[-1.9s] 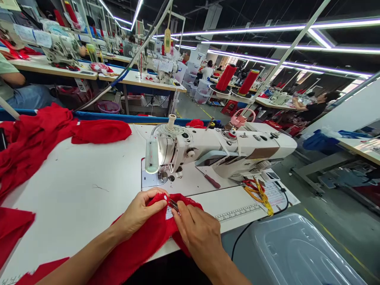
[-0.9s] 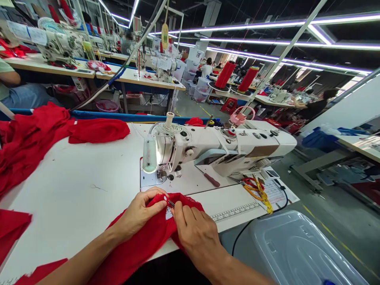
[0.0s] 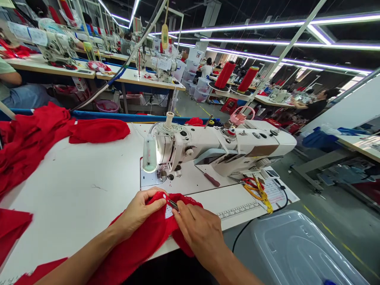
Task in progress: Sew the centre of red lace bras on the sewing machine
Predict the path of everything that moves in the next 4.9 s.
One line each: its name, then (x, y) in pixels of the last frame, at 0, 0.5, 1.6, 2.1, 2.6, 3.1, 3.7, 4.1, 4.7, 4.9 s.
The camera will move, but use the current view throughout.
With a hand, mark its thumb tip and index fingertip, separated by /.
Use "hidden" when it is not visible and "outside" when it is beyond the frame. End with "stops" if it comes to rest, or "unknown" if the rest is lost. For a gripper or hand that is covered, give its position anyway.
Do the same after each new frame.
red lace bra: (153, 230) (154, 230) (154, 231) (154, 230) (156, 230) (155, 232) (170, 212) (161, 224) (161, 229) (162, 228)
pink thread snips: (173, 205) (172, 204) (172, 204) (173, 204) (182, 198) (179, 205) (192, 203) (178, 214) (173, 217) (172, 216)
left hand: (169, 196)/(168, 204) (170, 197)/(167, 205) (169, 197)/(165, 206) (169, 197)/(167, 206) (169, 201)/(167, 207) (166, 201)/(167, 205) (156, 197)/(161, 199) (148, 220)/(154, 219) (151, 220)/(152, 226) (149, 221)/(153, 224)
right hand: (177, 209)/(177, 204) (176, 208)/(178, 201) (185, 212)/(178, 201) (183, 210)/(180, 205) (169, 197)/(179, 207) (173, 205)/(181, 212) (180, 203)/(182, 208) (175, 217)/(175, 217) (169, 222)/(171, 216) (169, 222)/(171, 216)

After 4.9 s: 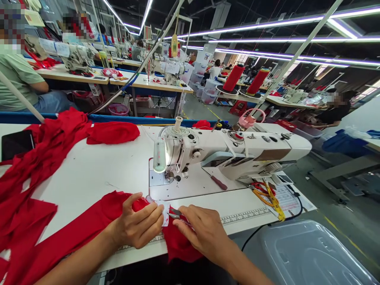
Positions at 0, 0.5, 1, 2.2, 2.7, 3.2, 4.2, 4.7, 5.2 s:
red lace bra: (169, 226) (169, 226) (168, 227) (168, 228) (168, 230) (169, 219) (156, 230) (157, 226) (156, 226)
pink thread snips: (179, 215) (178, 215) (176, 215) (186, 216) (182, 220) (206, 198) (174, 202) stops
left hand: (158, 218)/(161, 221) (157, 217)/(161, 222) (158, 218)/(162, 221) (160, 216)/(164, 216) (160, 217)/(162, 218) (166, 206)/(162, 211) (159, 209)/(158, 211) (161, 204)/(159, 209) (158, 202)/(157, 208)
right hand: (176, 220)/(178, 215) (175, 220)/(178, 217) (174, 221)/(177, 219) (179, 216)/(182, 220) (176, 215)/(192, 227) (207, 203)/(198, 196) (169, 208)/(161, 201) (167, 206)/(163, 196) (166, 204)/(164, 198)

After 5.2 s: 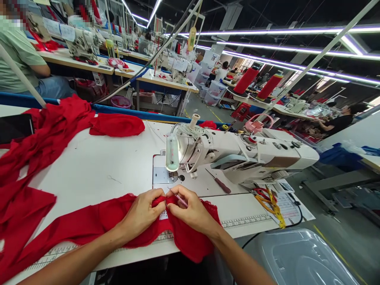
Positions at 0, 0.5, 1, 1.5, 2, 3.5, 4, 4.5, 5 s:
red lace bra: (160, 225) (168, 213) (170, 214) (170, 215) (170, 215) (169, 219) (167, 216) stops
pink thread snips: (179, 199) (176, 205) (177, 206) (182, 202) (184, 203) (186, 201) (187, 199) (188, 200) (185, 203)
left hand: (163, 201)/(161, 206) (161, 208)/(170, 207) (165, 211)/(169, 205) (166, 212)/(172, 197) (165, 213)/(173, 198) (177, 197)/(161, 199) (172, 197)/(163, 199) (174, 203)/(163, 201) (174, 198)/(161, 201)
right hand: (172, 204)/(169, 197) (184, 208)/(175, 205) (181, 201)/(171, 193) (173, 210)/(173, 189) (176, 214)/(172, 190) (174, 198)/(179, 205) (175, 195)/(180, 203) (176, 195)/(179, 202) (176, 199)/(178, 205)

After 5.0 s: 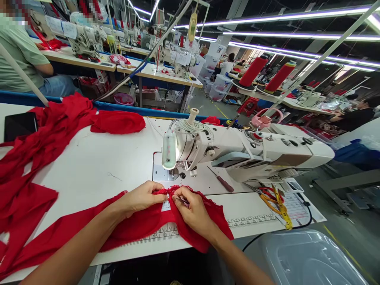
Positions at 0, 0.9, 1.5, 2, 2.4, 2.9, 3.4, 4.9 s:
red lace bra: (163, 215) (162, 217) (163, 214) (163, 214) (163, 215) (165, 217) (164, 213) (171, 209)
pink thread snips: (183, 201) (174, 204) (172, 202) (174, 203) (172, 202) (184, 200) stops
left hand: (172, 196)/(159, 199) (172, 193)/(159, 198) (173, 191)/(160, 197) (174, 193)/(161, 197) (173, 193)/(160, 198) (171, 201)/(160, 200) (165, 198)/(161, 200) (166, 205)/(176, 191)
right hand: (175, 197)/(176, 203) (175, 205)/(178, 206) (184, 209)/(176, 206) (179, 206)/(177, 205) (177, 204)/(177, 205) (176, 198)/(184, 206) (180, 199)/(180, 202) (176, 208)/(174, 189)

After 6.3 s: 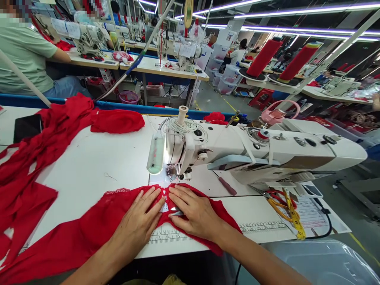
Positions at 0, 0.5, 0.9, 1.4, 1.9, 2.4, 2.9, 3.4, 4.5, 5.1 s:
pink thread snips: (177, 212) (171, 200) (172, 195) (175, 196) (175, 197) (177, 204) (174, 207) (175, 206) (198, 179) (205, 183)
awl with maroon handle: (226, 184) (226, 184) (226, 184) (226, 184) (226, 184) (226, 184) (226, 184) (226, 184) hidden (171, 200)
right hand: (173, 213)/(166, 195) (169, 199)/(168, 201) (172, 197)/(171, 200) (171, 197)/(171, 199) (173, 198)/(169, 199) (182, 204)/(166, 194) (176, 206)/(165, 197) (178, 205)/(168, 197) (206, 179)/(202, 172) (186, 210)/(177, 196)

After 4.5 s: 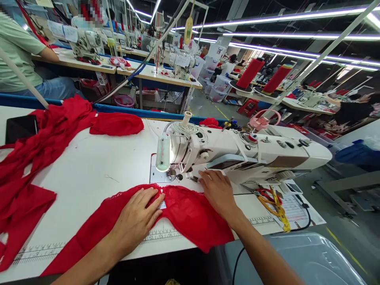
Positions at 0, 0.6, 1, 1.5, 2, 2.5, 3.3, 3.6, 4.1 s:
right hand: (204, 180)/(200, 173) (188, 208)/(179, 195) (187, 204)/(174, 192) (185, 206)/(173, 193) (182, 204)/(172, 192) (183, 206)/(173, 195) (179, 199)/(173, 193) (171, 198)/(170, 203) (172, 202)/(166, 197)

